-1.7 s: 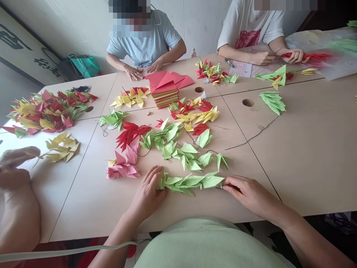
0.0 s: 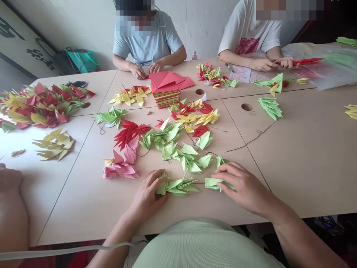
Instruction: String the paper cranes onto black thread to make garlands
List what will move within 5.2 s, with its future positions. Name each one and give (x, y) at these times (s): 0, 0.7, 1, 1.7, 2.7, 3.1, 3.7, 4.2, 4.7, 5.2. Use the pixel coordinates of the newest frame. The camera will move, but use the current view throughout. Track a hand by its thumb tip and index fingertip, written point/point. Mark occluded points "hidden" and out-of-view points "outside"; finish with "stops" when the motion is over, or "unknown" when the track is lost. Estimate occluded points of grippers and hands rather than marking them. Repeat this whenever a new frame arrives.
green paper crane garland: (187, 185) (183, 190) (181, 190) (199, 192) (196, 205) stops
green paper crane garland: (191, 159) (191, 159) (191, 159) (191, 159) (188, 160) (184, 170) (182, 170) (178, 167) stops
left hand: (164, 191)/(169, 180) (165, 194)/(170, 183) (165, 195)/(169, 184) (165, 194)/(172, 179) (164, 161)/(163, 159) (149, 175)/(148, 177) (149, 175)/(157, 161) (221, 174)/(224, 162) (215, 167)/(219, 166) (216, 165)/(218, 166)
right hand: (219, 180)/(211, 180) (201, 191)/(195, 187) (185, 189)/(182, 194) (232, 184)/(224, 175) (222, 165)/(218, 165) (231, 167)/(231, 169) (240, 176)/(232, 161) (232, 171)/(222, 163) (236, 169)/(231, 170) (239, 164)/(241, 173)

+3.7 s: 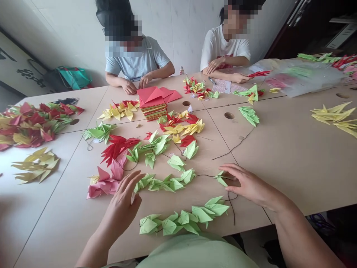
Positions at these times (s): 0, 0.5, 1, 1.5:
left hand: (135, 191)/(144, 176) (205, 184)/(208, 172) (200, 177)/(204, 175) (201, 175)/(203, 176)
right hand: (225, 184)/(217, 169) (215, 180)/(206, 173) (217, 178)/(215, 179) (220, 172)/(224, 181)

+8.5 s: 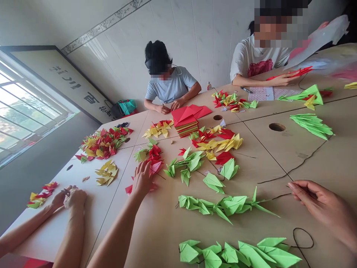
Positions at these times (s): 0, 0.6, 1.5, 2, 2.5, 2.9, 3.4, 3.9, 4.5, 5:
short green paper crane garland: (220, 176) (219, 177) (193, 181) (192, 183) stops
short green paper crane garland: (185, 165) (185, 165) (185, 165) (185, 165) (181, 162) (179, 166) (177, 165) (180, 167) (176, 169) (172, 171)
left hand: (152, 172)/(154, 161) (181, 175)/(183, 176) (165, 172)/(164, 174) (158, 176)/(162, 176) unknown

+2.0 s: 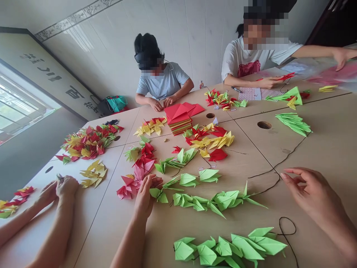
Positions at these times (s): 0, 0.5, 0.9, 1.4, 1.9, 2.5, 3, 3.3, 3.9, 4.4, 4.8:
short green paper crane garland: (177, 160) (175, 160) (173, 164) (171, 163) (174, 165) (170, 168) (167, 169) (166, 167) (175, 165) stops
red, yellow and green crane garland: (210, 141) (210, 141) (210, 141) (210, 141) (210, 141) (210, 141) (210, 141) (210, 141) (202, 142) (203, 140) (203, 139)
right hand: (281, 174)/(283, 174) (192, 158)/(189, 154) (187, 158)/(187, 154) (190, 155)/(190, 152) (193, 156)/(195, 155) (178, 163)/(179, 160) (177, 176)/(173, 177) (173, 174)/(167, 174) (194, 123)/(196, 120) unknown

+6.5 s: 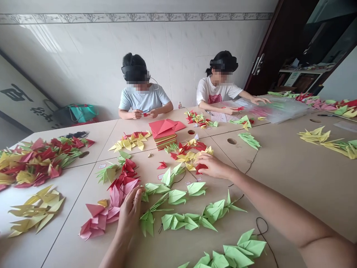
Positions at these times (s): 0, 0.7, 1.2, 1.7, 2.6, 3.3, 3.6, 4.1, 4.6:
left hand: (142, 191)/(145, 190) (141, 191)/(144, 190) (141, 191)/(144, 190) (141, 190)/(143, 189) (140, 191)/(144, 190) (141, 192)/(145, 194) (144, 193)/(147, 194) (146, 191)/(145, 193) (147, 192)/(147, 196)
right hand: (198, 170)/(193, 166) (205, 158)/(203, 154) (209, 155)/(208, 154) (195, 150)/(195, 148) (186, 173)/(183, 174) (221, 180)/(218, 179) (267, 191)/(264, 186) (283, 204)/(280, 198) (279, 188)/(276, 186)

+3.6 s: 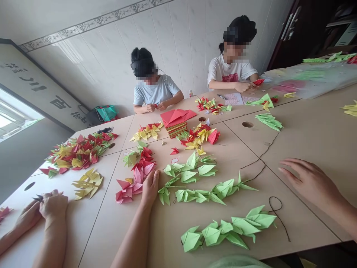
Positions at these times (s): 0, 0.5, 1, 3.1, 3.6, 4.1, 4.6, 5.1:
left hand: (158, 171)/(162, 174) (160, 171)/(160, 173) (161, 171)/(162, 175) (161, 172)/(159, 169) (161, 171)/(159, 168) (161, 171)/(159, 168) (164, 173)/(163, 176) (200, 164)/(196, 157)
right hand: (282, 171)/(280, 166) (301, 184)/(300, 178) (298, 168)/(296, 167) (302, 171)/(296, 170) (301, 170)/(295, 170) (302, 170)/(296, 170) (298, 171)/(293, 170) (235, 162)/(229, 162)

